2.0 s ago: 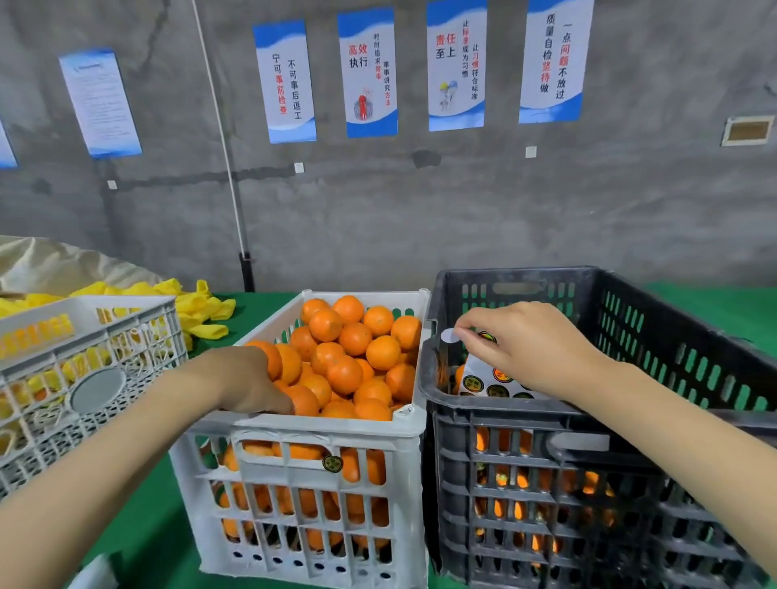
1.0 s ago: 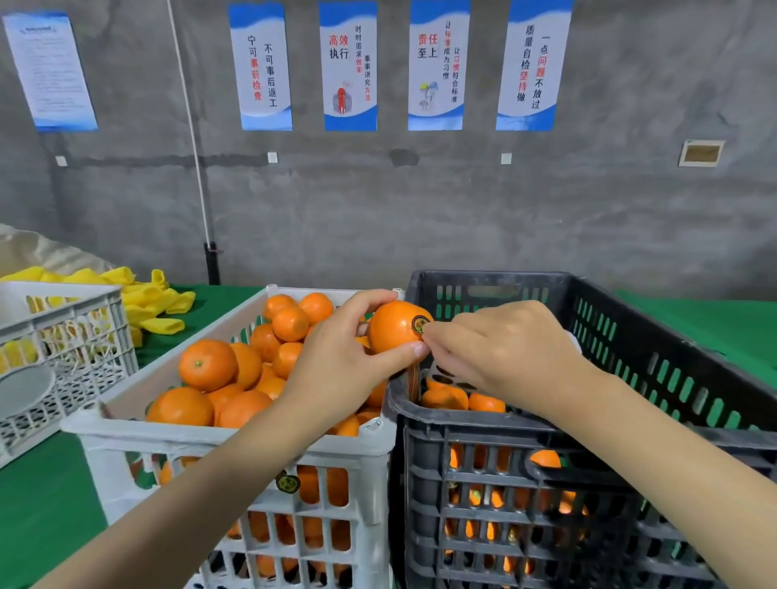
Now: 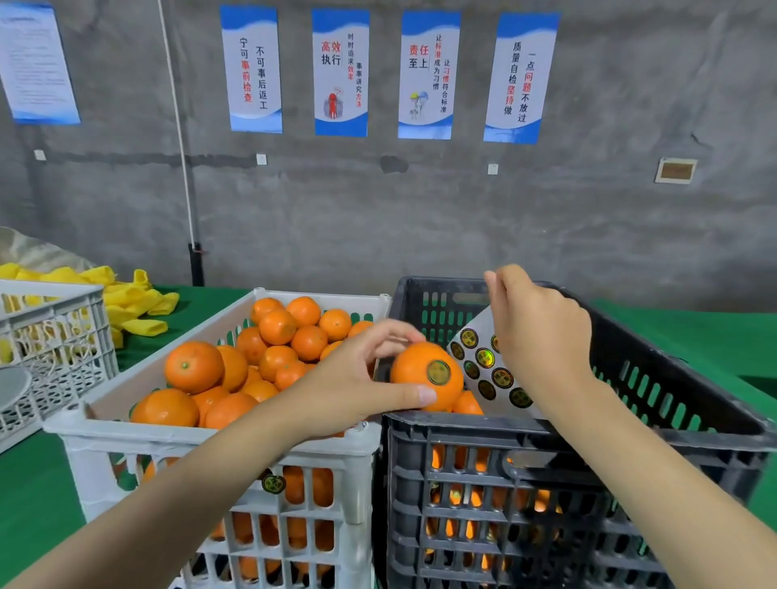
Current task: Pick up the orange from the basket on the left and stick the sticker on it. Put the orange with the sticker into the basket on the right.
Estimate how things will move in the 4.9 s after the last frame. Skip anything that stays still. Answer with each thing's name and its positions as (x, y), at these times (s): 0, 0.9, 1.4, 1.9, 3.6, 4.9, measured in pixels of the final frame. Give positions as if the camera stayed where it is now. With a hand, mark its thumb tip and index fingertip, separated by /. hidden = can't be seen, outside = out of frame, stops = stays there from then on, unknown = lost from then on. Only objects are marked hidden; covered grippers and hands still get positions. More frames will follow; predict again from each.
white sticker sheet: (495, 364) (447, 359) (436, 384) (437, 387) (451, 392) (461, 380)
orange: hidden hidden hidden hidden (319, 417) (401, 338)
round sticker: hidden (403, 359) (407, 362) (409, 365) (411, 342) (416, 326)
left hand: (431, 392)/(426, 342) (405, 343)/(408, 356) (398, 356)/(421, 346) (400, 362)/(419, 349) (330, 404)/(298, 402) (425, 347)/(409, 300)
right hand: (493, 277)/(508, 293) (457, 283)/(460, 283) (414, 355)/(410, 346) (416, 354)/(407, 362) (418, 333)/(417, 344) (428, 351)/(423, 358)

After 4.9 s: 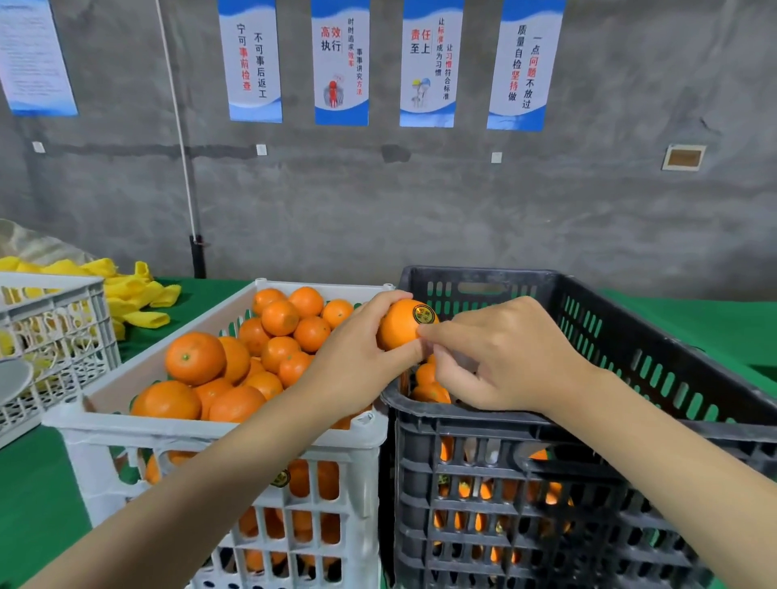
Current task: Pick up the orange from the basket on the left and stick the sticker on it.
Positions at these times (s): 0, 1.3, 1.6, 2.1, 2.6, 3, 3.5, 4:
white sticker sheet: (471, 370) (475, 371) (450, 360) (455, 372) (454, 363) (452, 377) (449, 379) (459, 387)
round sticker: hidden hidden (429, 315) (422, 321) (429, 314) (415, 315) (410, 324) (407, 339)
left hand: (433, 336)/(416, 289) (450, 359)/(450, 340) (424, 323)/(423, 351) (415, 328)/(419, 350) (417, 338)/(417, 363) (432, 354)/(420, 378) (435, 355)/(437, 382) (272, 406)/(252, 391)
right hand: (437, 341)/(431, 348) (451, 284)/(482, 322) (441, 310)/(444, 307) (426, 334)/(423, 322) (440, 307)/(438, 316) (430, 305)/(429, 320) (420, 321)/(422, 331) (418, 333)/(421, 342)

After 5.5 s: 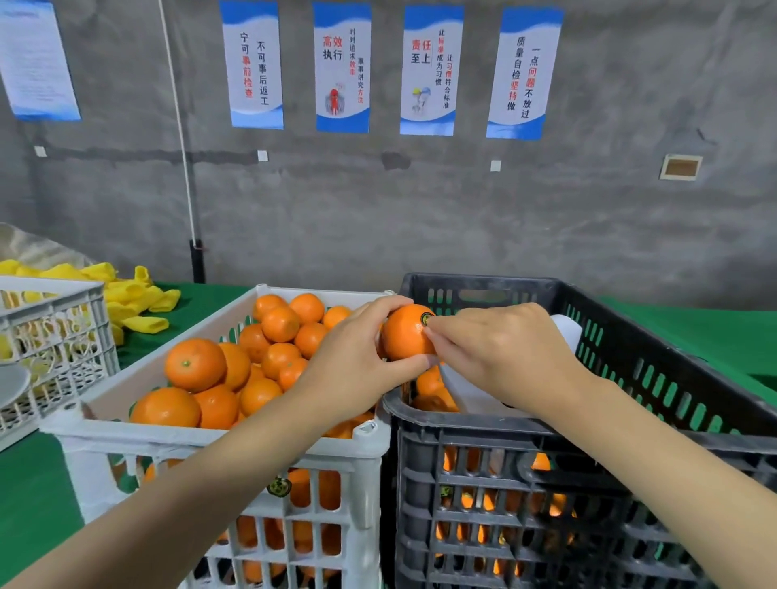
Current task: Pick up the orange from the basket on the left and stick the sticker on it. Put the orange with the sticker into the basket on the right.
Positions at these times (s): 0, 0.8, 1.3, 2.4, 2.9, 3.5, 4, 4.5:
white sticker sheet: (486, 389) (514, 385) (509, 366) (454, 341) (454, 355) (457, 361) (461, 358) (477, 380)
orange: (409, 334) (423, 342) (446, 400) (430, 402) stops
left hand: (435, 356)/(418, 299) (438, 352)/(427, 313) (457, 377)/(447, 347) (442, 308)/(453, 308) (448, 315)/(451, 330) (430, 327)/(438, 341) (429, 327)/(435, 341) (465, 357)/(470, 351)
right hand: (440, 328)/(449, 341) (472, 295)/(509, 335) (492, 268)/(518, 310) (453, 314)/(449, 301) (454, 324)/(445, 308) (456, 318)/(450, 342) (465, 307)/(451, 319) (452, 301)/(447, 307)

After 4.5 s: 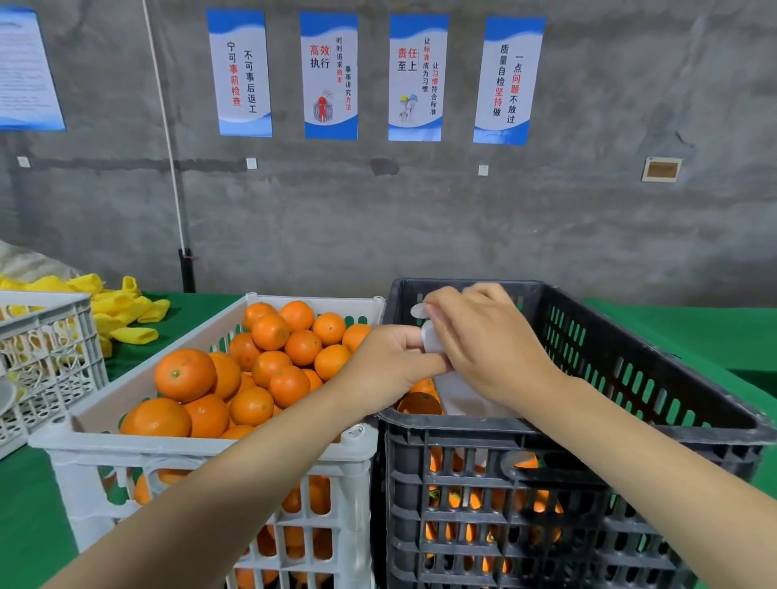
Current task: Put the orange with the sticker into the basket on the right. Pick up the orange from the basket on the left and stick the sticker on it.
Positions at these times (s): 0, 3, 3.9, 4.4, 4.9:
white sticker sheet: (461, 383) outside (461, 500) (476, 250) (467, 333)
orange: hidden outside (403, 285) (459, 354) (451, 357)
round sticker: (420, 311) outside (440, 287) hidden hidden
left hand: (450, 360)/(455, 355) outside (439, 275)/(422, 237) (486, 363)/(469, 342) (474, 354)/(455, 367)
right hand: (435, 307)/(432, 312) outside (489, 337)/(497, 356) (496, 216)/(499, 234) (466, 300)/(465, 304)

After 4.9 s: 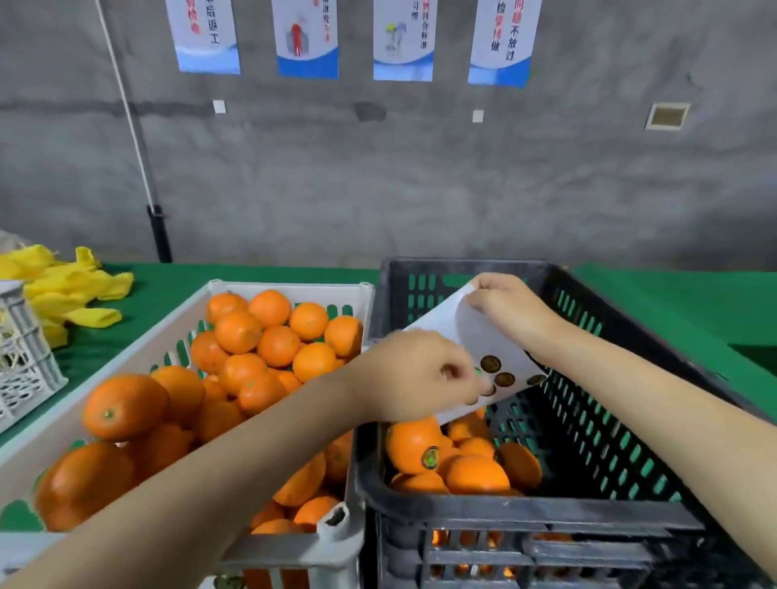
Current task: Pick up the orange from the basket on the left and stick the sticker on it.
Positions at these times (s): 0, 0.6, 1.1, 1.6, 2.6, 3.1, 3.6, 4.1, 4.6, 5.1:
white sticker sheet: (474, 346) (428, 309) (408, 327) (404, 322) (459, 370) (471, 403) (470, 413) (500, 370) (487, 386) (492, 399)
orange: (299, 477) (299, 477) (299, 477) (299, 477) (299, 477) (300, 446) (301, 411) (356, 341) (348, 351) (344, 355)
round sticker: hidden hidden hidden hidden (415, 281) (387, 327) (387, 332) (411, 294) (383, 321) (377, 321)
left hand: (484, 380)/(460, 393) (414, 303)/(422, 304) (400, 312)/(400, 332) (403, 322)/(400, 333) (450, 356)/(451, 360) unknown
right hand: (472, 300)/(471, 306) (461, 261)/(460, 250) (414, 320)/(410, 306) (425, 318)/(412, 325) (425, 280)/(426, 290) (400, 323)/(400, 333) (396, 326)/(399, 341) (420, 292)/(440, 303) (395, 327)/(392, 327) (389, 351)/(370, 338)

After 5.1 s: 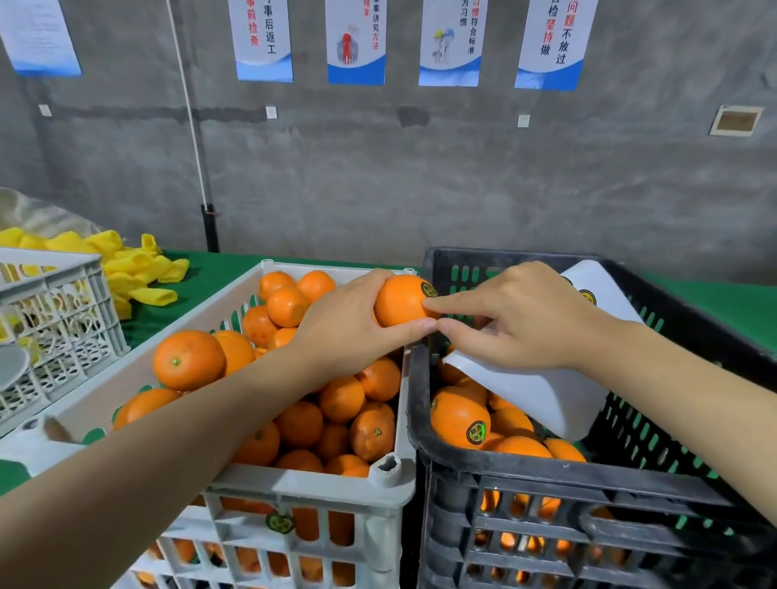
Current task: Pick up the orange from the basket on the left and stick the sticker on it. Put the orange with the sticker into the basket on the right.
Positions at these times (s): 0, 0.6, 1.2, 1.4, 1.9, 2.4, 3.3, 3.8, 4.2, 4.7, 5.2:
white sticker sheet: (549, 370) (575, 351) (540, 348) (469, 330) (469, 293) (485, 273) (484, 311) (471, 310) (487, 326) (481, 337) (478, 355)
orange: (406, 304) (507, 394) (671, 498) stops
round sticker: (429, 290) (503, 394) hidden hidden hidden hidden hidden hidden hidden hidden hidden
left hand: (437, 318)/(409, 279) (488, 380)/(491, 352) (515, 299)/(524, 292) (453, 292)/(476, 273) (409, 277)/(412, 233) (471, 273)/(467, 243) (464, 276)/(459, 258) (463, 250)/(440, 214) (451, 264)/(461, 260) (461, 271)/(474, 262) (462, 275)/(471, 271)
right hand: (442, 315)/(421, 306) (518, 240)/(559, 279) (480, 240)/(504, 274) (477, 238)/(474, 235) (488, 248)/(493, 237) (494, 240)/(486, 239) (476, 262)/(482, 201) (478, 275)/(480, 250) (472, 263)/(462, 246) (471, 267)/(458, 282) (475, 272)/(485, 301)

